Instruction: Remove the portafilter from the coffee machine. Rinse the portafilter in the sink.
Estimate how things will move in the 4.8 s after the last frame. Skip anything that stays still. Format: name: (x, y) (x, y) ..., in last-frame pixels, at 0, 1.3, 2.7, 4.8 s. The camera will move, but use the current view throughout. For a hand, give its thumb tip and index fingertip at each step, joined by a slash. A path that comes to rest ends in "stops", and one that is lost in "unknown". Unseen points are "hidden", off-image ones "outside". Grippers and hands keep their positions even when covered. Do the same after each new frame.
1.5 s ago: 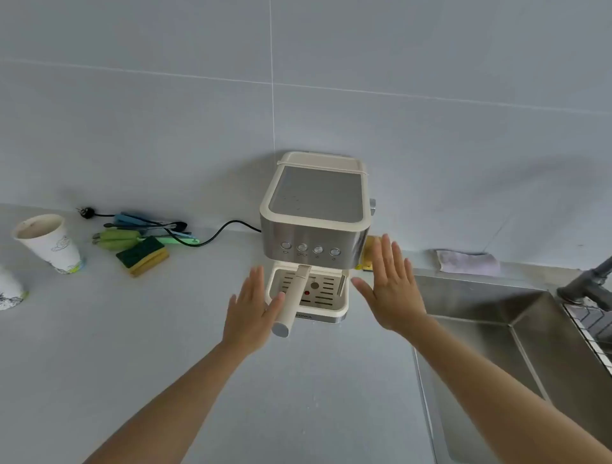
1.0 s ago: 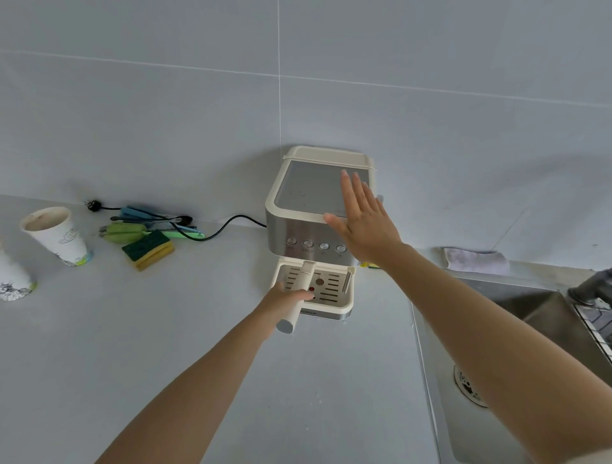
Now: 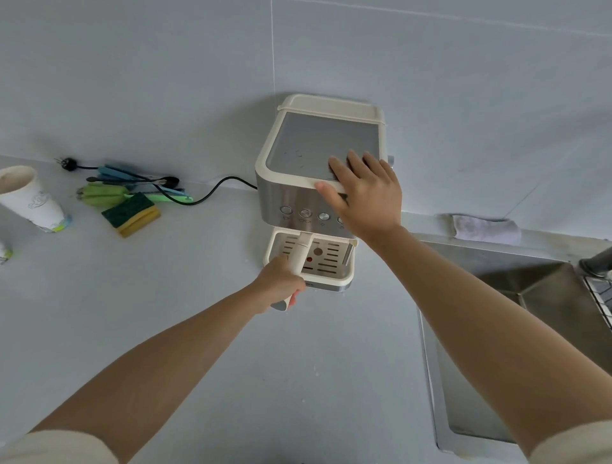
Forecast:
portafilter with cream handle: (299, 255) (266, 238) (301, 314) (574, 285)
left hand: (298, 288)/(296, 274) (257, 261)/(263, 251) (280, 349)/(278, 338) (564, 323)/(546, 304)
right hand: (322, 170)/(339, 167) (323, 174)/(337, 164) (353, 192)/(373, 154) unknown

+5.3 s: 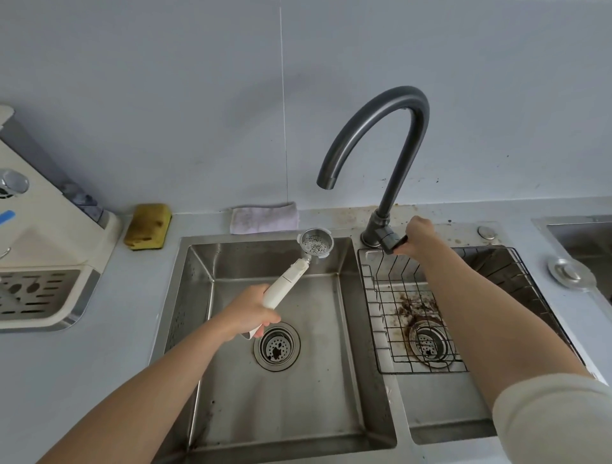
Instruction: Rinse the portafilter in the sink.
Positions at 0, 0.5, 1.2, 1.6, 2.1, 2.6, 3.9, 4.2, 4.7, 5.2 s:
portafilter with cream handle: (293, 274) (292, 273) (296, 281) (298, 287) (305, 279) (307, 266) (296, 295) (305, 290) (313, 277) (304, 264)
left hand: (277, 320)/(279, 298) (276, 319)/(279, 297) (279, 327)/(277, 313) (286, 334)/(285, 319) (299, 327)/(300, 315) (296, 312)/(300, 289) (298, 335)/(298, 326) (307, 336)/(304, 327) (313, 328)/(315, 311) (287, 305)/(286, 292)

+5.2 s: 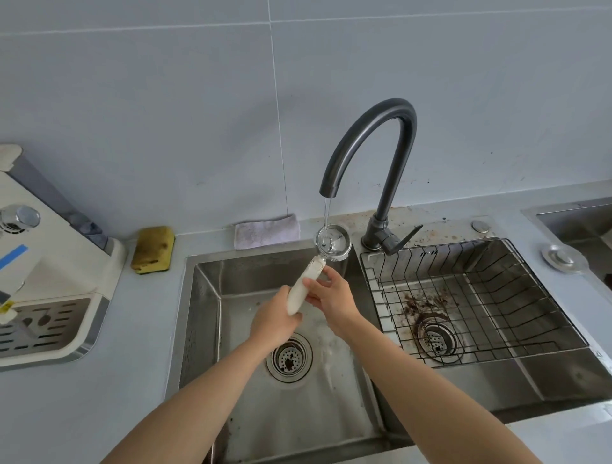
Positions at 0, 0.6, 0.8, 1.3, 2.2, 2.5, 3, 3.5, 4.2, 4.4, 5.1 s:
portafilter with cream handle: (312, 272) (294, 293) (296, 297) (317, 300) (317, 286) (315, 281) (319, 265) (327, 232) (324, 200) (320, 212) (323, 256)
left hand: (298, 313)/(296, 300) (281, 329)/(280, 322) (294, 334)/(290, 326) (326, 343)/(322, 336) (333, 337)/(339, 318) (323, 335)/(328, 313) (326, 317)/(327, 289) (335, 279)/(336, 261) (329, 216)/(342, 231) (329, 232)/(339, 241) (341, 289)/(338, 294)
right hand: (302, 281)/(305, 267) (285, 291)/(285, 294) (286, 291)/(291, 299) (306, 293)/(319, 296) (310, 280)/(312, 276) (306, 283)/(314, 269) (310, 261)/(318, 253) (326, 224)/(327, 217) (327, 195)/(323, 181) (323, 207)/(316, 197) (325, 245)/(315, 242)

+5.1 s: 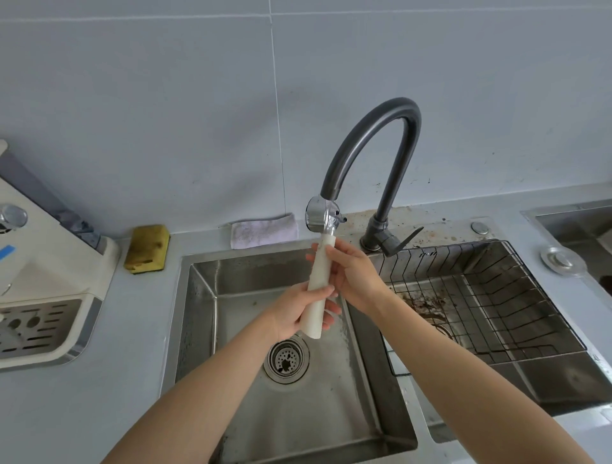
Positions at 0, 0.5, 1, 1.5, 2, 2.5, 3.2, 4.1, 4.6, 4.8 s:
portafilter with cream handle: (322, 258) (312, 278) (310, 283) (307, 284) (307, 287) (303, 288) (291, 289) (276, 291) (263, 299) (261, 298)
dark grey faucet lever: (410, 237) (410, 237) (410, 237) (410, 237) (407, 240) (398, 241) (407, 233) stops
left hand: (340, 293)/(337, 297) (328, 314)/(313, 304) (317, 326)/(311, 321) (309, 333)/(303, 323) (307, 336)/(302, 326) (303, 338)/(298, 328) (287, 343)/(291, 327) (257, 328)/(247, 313) (250, 339)/(239, 318) (248, 339)/(237, 321)
right hand: (324, 247)/(314, 245) (301, 277)/(301, 267) (304, 277)/(296, 272) (335, 271)/(347, 260) (395, 221)/(410, 231) (378, 205)/(396, 217) (277, 296)/(288, 288) (259, 307)/(261, 285) (249, 316)/(247, 290) (247, 318)/(244, 296)

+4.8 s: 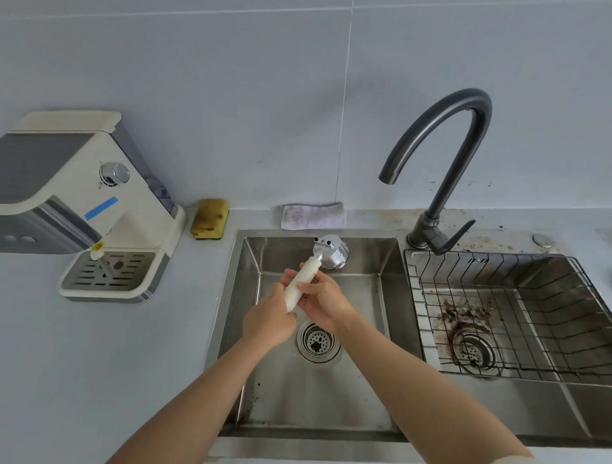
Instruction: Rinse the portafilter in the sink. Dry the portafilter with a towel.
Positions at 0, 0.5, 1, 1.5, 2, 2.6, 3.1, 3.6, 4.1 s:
portafilter with cream handle: (307, 273) (296, 267) (274, 263) (260, 266) (263, 267) (265, 264) (267, 253) (278, 249) (292, 259)
pale lilac towel: (314, 216) (314, 216) (314, 216) (314, 216) (306, 220) (310, 221) (319, 213) (289, 203) (298, 216)
left hand: (291, 307)/(283, 291) (283, 304)/(279, 292) (281, 302)/(274, 297) (267, 304)/(260, 297) (269, 303)/(263, 297) (270, 301)/(265, 296) (277, 290)/(270, 288) (291, 284)/(285, 275) (304, 297)/(299, 287)
right hand: (293, 288)/(293, 267) (277, 283)/(283, 275) (258, 262)/(276, 267) (301, 216)/(292, 204) (301, 225)/(299, 204) (308, 221)/(308, 215) (306, 205)/(303, 198) (271, 208)/(279, 191) (281, 224)/(285, 201)

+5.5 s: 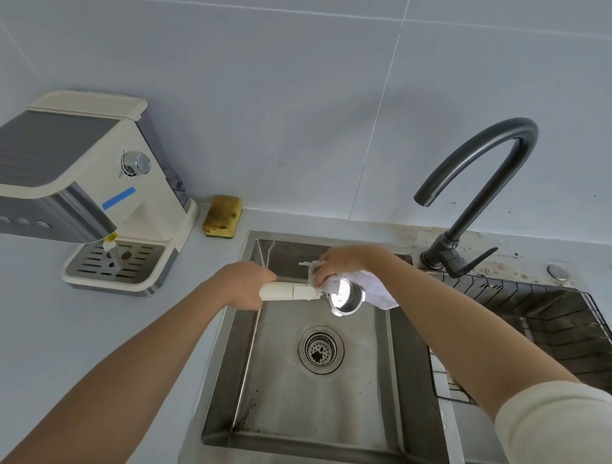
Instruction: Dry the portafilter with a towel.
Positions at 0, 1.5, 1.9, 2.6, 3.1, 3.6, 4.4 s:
portafilter with cream handle: (299, 292) (293, 278) (292, 277) (289, 286) (287, 274) (306, 285) (323, 290)
pale lilac towel: (366, 284) (346, 279) (347, 275) (345, 277) (332, 258) (301, 252) (321, 263)
left hand: (258, 303)/(273, 286) (271, 312)/(270, 298) (267, 310)/(267, 295) (262, 319)/(263, 305) (285, 314)/(275, 303) (313, 311)/(313, 309) (322, 319)/(321, 304)
right hand: (313, 281)/(323, 280) (316, 239)/(323, 263) (313, 245)/(314, 255) (307, 253)/(320, 272) (331, 216)/(318, 231) (289, 252)/(295, 246) (307, 259)/(315, 265)

